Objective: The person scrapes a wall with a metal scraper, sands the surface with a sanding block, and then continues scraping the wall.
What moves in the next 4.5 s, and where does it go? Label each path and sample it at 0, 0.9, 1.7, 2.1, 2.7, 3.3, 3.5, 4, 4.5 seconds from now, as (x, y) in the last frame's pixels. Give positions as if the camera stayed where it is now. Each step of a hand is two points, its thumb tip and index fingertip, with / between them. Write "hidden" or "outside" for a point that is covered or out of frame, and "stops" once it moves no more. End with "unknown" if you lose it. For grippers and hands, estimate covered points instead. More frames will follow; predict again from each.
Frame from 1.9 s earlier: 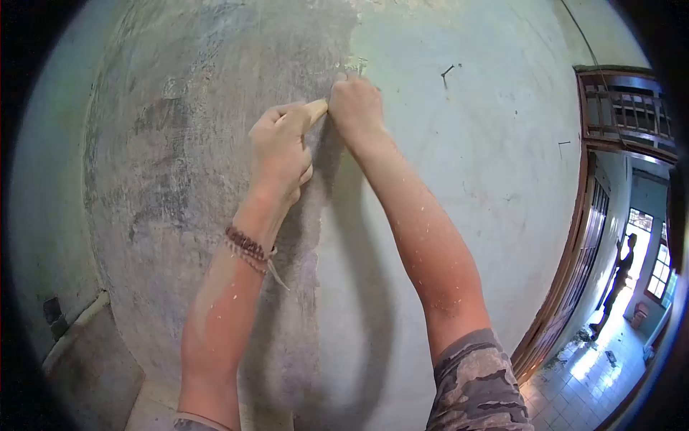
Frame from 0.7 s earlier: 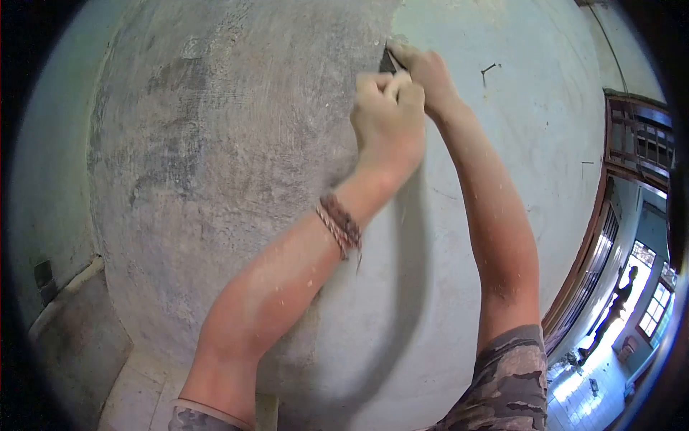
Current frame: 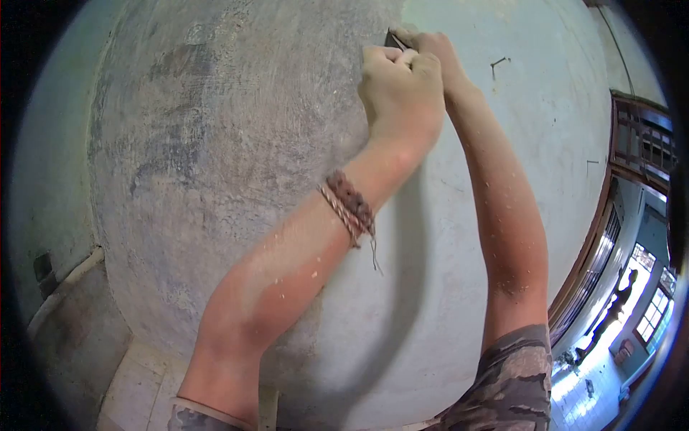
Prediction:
metal scraper with wooden handle: (403, 47) (424, 47) (419, 25) (418, 17) (417, 5) (418, 4) outside (416, 9) (410, 51)
left hand: (422, 61)/(404, 64) (439, 83)/(426, 69) (442, 55)/(427, 49) (449, 33)/(436, 24) (432, 29)/(419, 19) (435, 30)/(423, 21) (439, 17)/(426, 8) (440, 45)/(427, 35) (432, 80)/(416, 68)
right hand: (399, 57)/(398, 48) (411, 58)/(415, 47) (412, 35)/(416, 29) (422, 25)/(426, 20) (413, 18)/(417, 11) (417, 16)/(417, 9) (419, 7)/outside (409, 29)/(413, 14) (398, 50)/(404, 39)

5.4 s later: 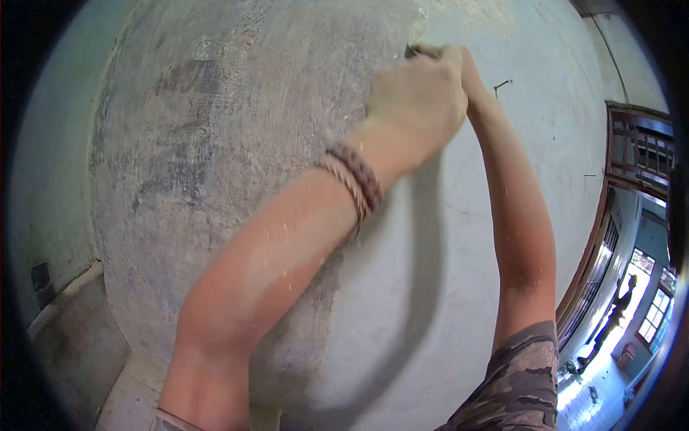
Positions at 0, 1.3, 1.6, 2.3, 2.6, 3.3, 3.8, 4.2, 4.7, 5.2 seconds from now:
metal scraper with wooden handle: (420, 53) (430, 39) (420, 16) (424, 24) (381, 257) outside outside outside (481, 171) (449, 129)
left hand: (455, 83)/(438, 72) (453, 66)/(444, 56) (442, 37)/(436, 29) (443, 56)/(431, 46) (396, 309)/(393, 281) outside unknown
right hand: (417, 68)/(415, 62) (437, 46)/(423, 34) (432, 35)/(422, 25) (420, 34)/(419, 30) (378, 237)/(376, 224) outside outside outside (502, 191)/(479, 180) (459, 137)/(453, 143)

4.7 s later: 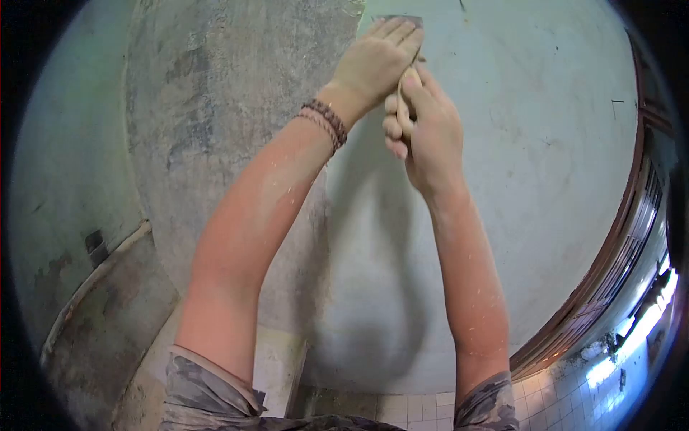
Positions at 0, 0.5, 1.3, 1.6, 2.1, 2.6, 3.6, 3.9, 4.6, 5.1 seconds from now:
metal scraper with wooden handle: (408, 67) (381, 40) (385, 42) (383, 41) (377, 35) (389, 27) (396, 18) (388, 20) (384, 30) (391, 23)
left hand: (418, 58)/(420, 33) (398, 29)/(393, 17) (401, 33)/(399, 21) (397, 32)/(396, 15) (393, 32)/(396, 15) (402, 24)/(401, 12) (407, 18)/(405, 8) (402, 19)/(398, 10) (400, 30)/(405, 11) (406, 20)/(407, 7)
right hand: (413, 74)/(392, 72) (374, 42)/(367, 48) (382, 43)/(370, 48) (379, 45)/(365, 57) (371, 34)/(364, 48) (384, 35)/(372, 37) (384, 29)/(382, 42) (377, 33)/(375, 46) (375, 37)/(371, 50) (382, 28)/(377, 40)

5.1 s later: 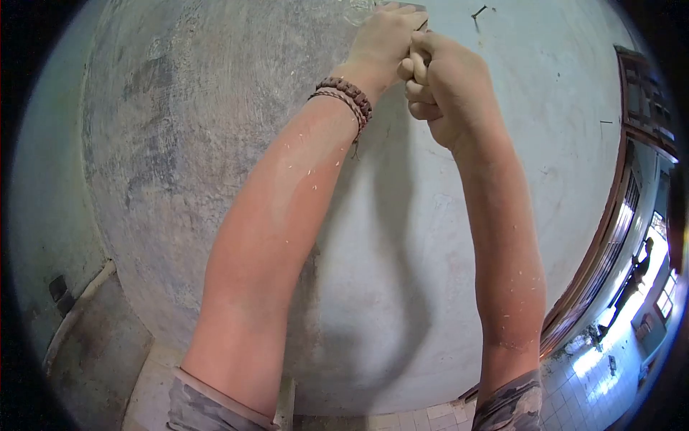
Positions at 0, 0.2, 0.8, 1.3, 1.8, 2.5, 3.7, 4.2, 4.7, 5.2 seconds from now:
metal scraper with wooden handle: (417, 41) (413, 44) (409, 39) (412, 16) outside (388, 79) outside (386, 1) (382, 52) outside
left hand: (427, 38)/(428, 23) (428, 39)/(419, 29) (425, 34)/(437, 14) (412, 20)/(414, 5) outside (391, 69)/(384, 44) outside (392, 35)/(394, 14) (395, 102)/(384, 68) (413, 11)/outside
right hand: (414, 47)/(410, 63) (402, 54)/(399, 73) (404, 32)/(400, 46) (406, 13)/(397, 20) outside (398, 56)/(393, 25) outside outside (380, 44)/(376, 23) outside

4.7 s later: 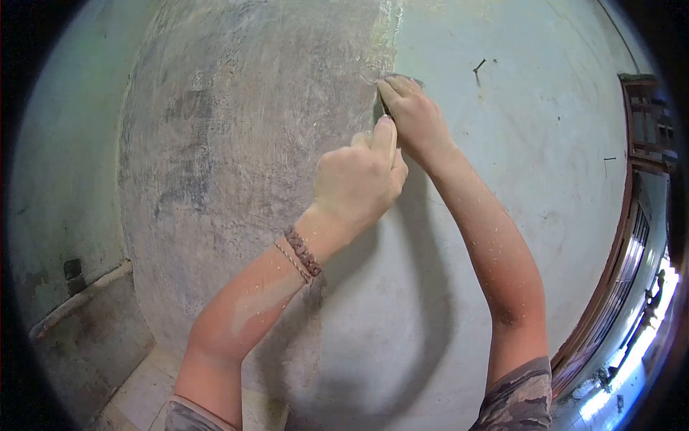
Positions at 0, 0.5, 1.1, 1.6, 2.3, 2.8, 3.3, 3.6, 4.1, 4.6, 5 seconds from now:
metal scraper with wooden handle: (386, 112) (391, 40) outside (391, 131) hidden hidden (394, 67) (393, 67) (392, 66) (391, 65) (398, 58)
left hand: (393, 157)/(386, 128) (411, 76)/(397, 59) (402, 26)/(390, 16) (401, 178)/(394, 150) (404, 67)/(392, 56) (396, 45)/(385, 37) (404, 106)/(394, 91) (401, 73)/(385, 60) (397, 17)/(388, 12) (403, 103)/(393, 86) (403, 89)/(391, 71)
right hand: (387, 104)/(385, 84) (393, 54)/(393, 49) (391, 6)/(392, 3) (389, 115)/(385, 103) (382, 47)/(387, 45) (389, 24)/(393, 25) (391, 70)/(393, 64) (385, 51)/(392, 48) (390, 6)/(397, 4) (390, 66)/(385, 49) (389, 60)/(392, 52)

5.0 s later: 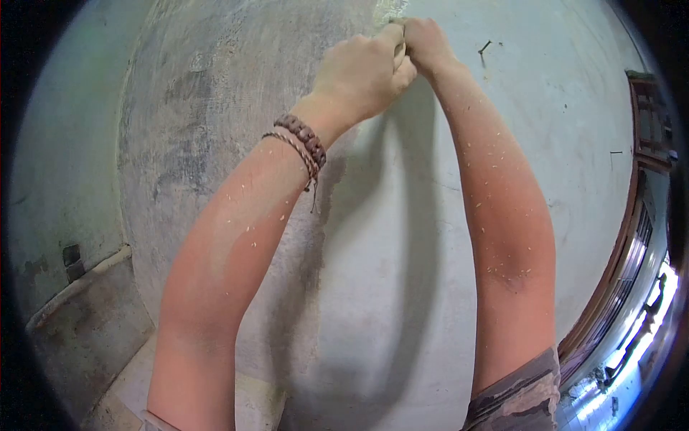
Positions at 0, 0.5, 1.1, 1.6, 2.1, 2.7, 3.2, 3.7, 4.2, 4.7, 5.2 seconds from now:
metal scraper with wooden handle: (401, 34) (396, 34) (390, 35) (383, 30) (377, 9) (389, 7) hidden hidden hidden outside (348, 200)
left hand: (405, 63)/(393, 46) (400, 23)/(390, 20) (406, 63)/(392, 53) (402, 54)/(388, 47) (396, 37)/(386, 27) (398, 29)/(389, 22) unknown
right hand: (392, 38)/(395, 31) (391, 9)/(397, 8) (389, 39)/(393, 35) (398, 41)/(403, 39) (398, 23)/(388, 14) (399, 10)/(402, 7) unknown

